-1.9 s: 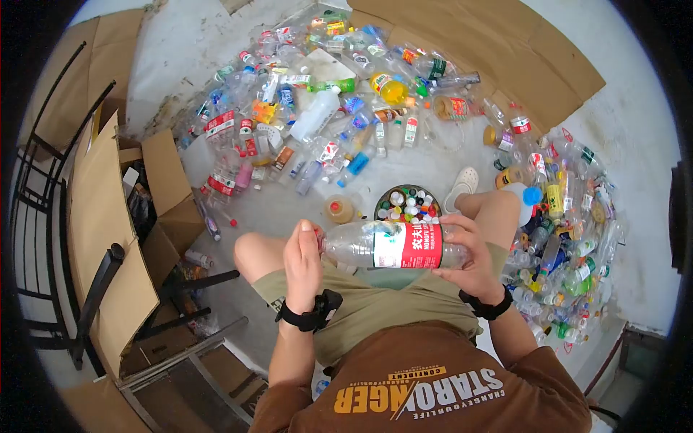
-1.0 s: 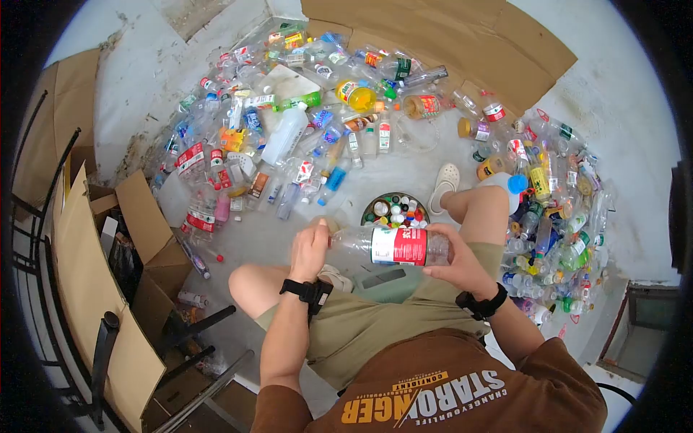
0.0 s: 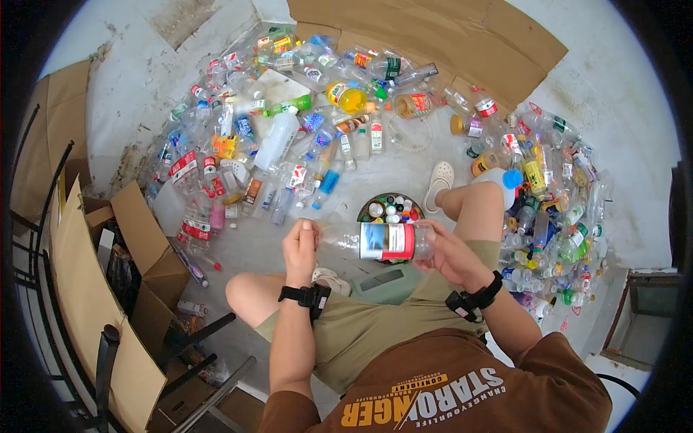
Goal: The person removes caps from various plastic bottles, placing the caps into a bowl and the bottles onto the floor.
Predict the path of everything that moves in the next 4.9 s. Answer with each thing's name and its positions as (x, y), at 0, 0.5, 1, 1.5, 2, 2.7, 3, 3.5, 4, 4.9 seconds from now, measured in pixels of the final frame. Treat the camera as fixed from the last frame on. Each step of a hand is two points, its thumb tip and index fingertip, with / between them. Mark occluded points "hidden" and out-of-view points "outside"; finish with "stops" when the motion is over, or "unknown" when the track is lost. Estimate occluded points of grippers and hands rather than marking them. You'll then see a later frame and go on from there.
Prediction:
clear bottle with red and white label: (375, 240) (372, 239) (367, 238) (358, 233) (338, 234) (322, 236) (325, 233) (326, 231) (349, 233) (370, 236)
red bottle cap: hidden hidden (306, 233) hidden hidden hidden hidden hidden (287, 227) (313, 231)
left hand: (306, 220)/(317, 234) (302, 221)/(312, 233) (293, 218)/(306, 230) (254, 230)/(270, 233) (256, 228)/(271, 233) (260, 225)/(277, 232) (262, 224)/(278, 231) (264, 224)/(279, 231) (269, 213)/(292, 217) (303, 208)/(319, 226)
right hand: (427, 248)/(414, 227) (423, 247)/(414, 220) (416, 238)/(405, 225) (379, 232)/(378, 224) (352, 246)/(355, 221) (347, 246)/(326, 227) (349, 246)/(332, 225) (346, 242)/(345, 213) (404, 236)/(397, 215) (416, 221)/(405, 231)

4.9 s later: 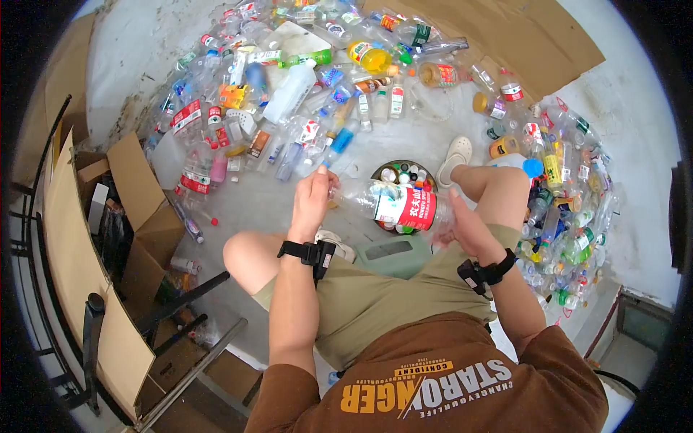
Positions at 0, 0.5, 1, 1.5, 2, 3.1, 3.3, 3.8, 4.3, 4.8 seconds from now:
clear bottle with red and white label: (393, 204) (393, 206) (391, 199) (392, 198) (390, 169) (399, 166) (399, 177) (404, 184) stops
right hand: (444, 194)/(429, 203) (439, 197)/(424, 207) (433, 204)/(432, 187) (433, 204)/(434, 186) (349, 261)/(348, 233) (332, 251)/(339, 230) (379, 225)/(381, 216) (451, 183)/(450, 164) (450, 185)/(452, 166) (448, 188)/(449, 170)

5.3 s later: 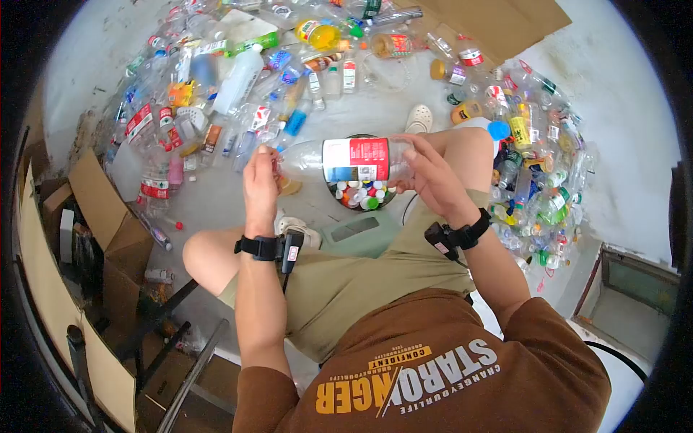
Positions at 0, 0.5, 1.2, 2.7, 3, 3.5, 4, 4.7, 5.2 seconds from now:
clear bottle with red and white label: (346, 159) (350, 170) (350, 169) (328, 164) (363, 173) (506, 79) (524, 73) (525, 72) hidden
red bottle cap: (275, 166) (283, 167) (282, 167) (317, 117) (389, 149) (540, 118) hidden hidden hidden
left hand: (261, 147)/(279, 158) (266, 148)/(284, 162) (268, 148)/(283, 164) (340, 198)/(332, 158) (343, 201)/(342, 158) (310, 167)/(296, 145) (310, 166)/(303, 151) (347, 154)/(339, 139) (319, 56)/(320, 48)
right hand: (409, 155)/(393, 139) (397, 176)/(389, 155) (393, 194)/(396, 143) (360, 191)/(371, 165) (388, 175)/(390, 145) (535, 118)/(540, 110) (533, 85)/(537, 88) (515, 75)/(520, 76) (426, 165)/(411, 127)

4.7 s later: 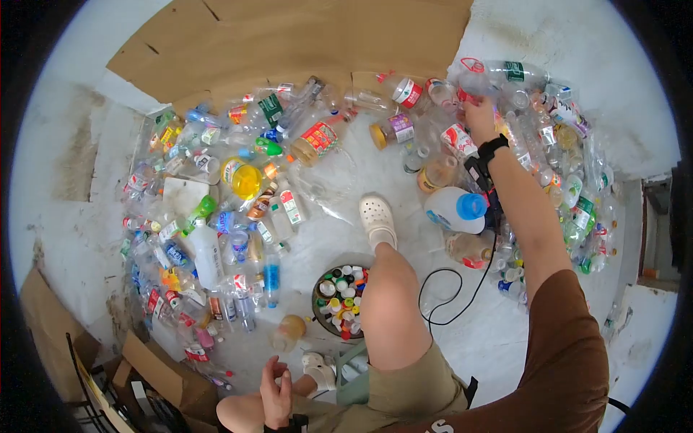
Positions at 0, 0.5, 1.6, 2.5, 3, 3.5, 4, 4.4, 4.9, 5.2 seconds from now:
left hand: (286, 374)/(276, 358) (193, 387)/(191, 370) (253, 395)/(253, 391) (235, 404)/(235, 399) (199, 419)/(198, 414) (235, 407)/(235, 399) (231, 405)/(233, 398) (237, 403)/(240, 395) (203, 391)/(200, 383) (218, 355)/(217, 350)
right hand: (463, 101)/(470, 95) outside/(281, 416) outside outside outside outside outside outside (283, 371)/(280, 359) (235, 253)/(235, 252)

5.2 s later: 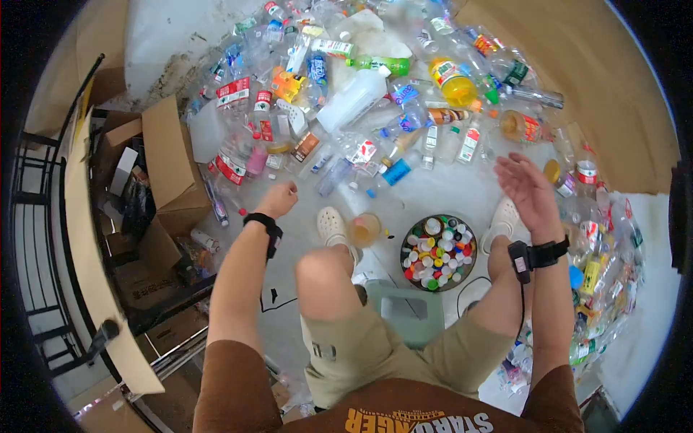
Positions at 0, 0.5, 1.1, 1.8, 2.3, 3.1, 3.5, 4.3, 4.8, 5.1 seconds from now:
translucent pale purple bottle: (334, 178) (337, 172) (324, 194) (436, 390) (431, 389) (425, 382) (431, 379) (425, 391) (427, 387) (421, 378)
white bottle cap: (322, 193) (321, 181) (317, 115) (391, 384) (380, 407) (365, 394) (360, 391) (349, 384) (353, 376) (356, 379)
left hand: (293, 197)/(292, 191) (333, 191)/(324, 181) (340, 275)/(332, 212) (392, 423)/(401, 400) (389, 408)/(389, 383) (382, 394)/(368, 371) (361, 359)/(365, 350) (366, 378)/(357, 369) (373, 369)/(362, 361) (373, 373)/(363, 360)
right hand: (524, 164)/(512, 158) (458, 155)/(452, 155) (479, 263)/(463, 247) (483, 366)/(456, 361) (480, 379)/(466, 364) (473, 361)/(454, 357) (459, 389)/(475, 364) (465, 404)/(474, 364) (479, 398)/(471, 365) (468, 374)/(455, 355)

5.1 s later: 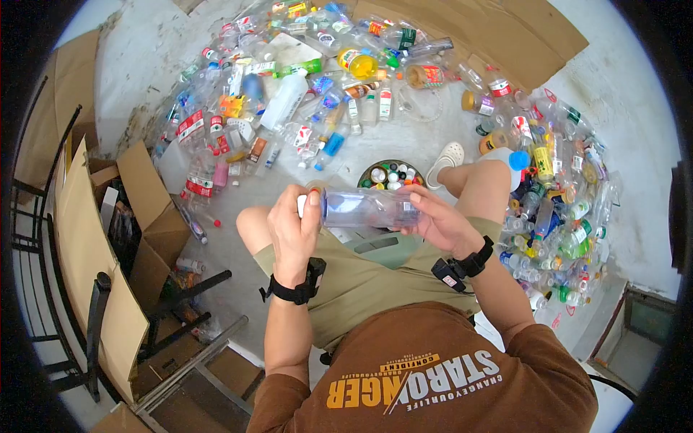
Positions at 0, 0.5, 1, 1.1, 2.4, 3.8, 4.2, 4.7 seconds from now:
translucent pale purple bottle: (368, 209) (360, 177) (346, 193) (343, 191) (321, 190) (321, 193) (319, 192) (326, 179)
white bottle cap: (302, 206) (271, 200) (265, 210) (265, 210) (274, 203) (288, 194) stops
left hand: (313, 192)/(309, 200) (257, 186)/(277, 198) (250, 199)/(271, 208) (252, 198)/(272, 209) (264, 192)/(280, 201) (276, 180)/(293, 193) stops
right hand: (413, 198)/(396, 193) (392, 186)/(387, 172) (363, 192)/(364, 186) (359, 192)/(362, 185) (335, 201)/(333, 181) (333, 205)/(326, 184) (331, 206)/(324, 184) (343, 190)/(350, 172)

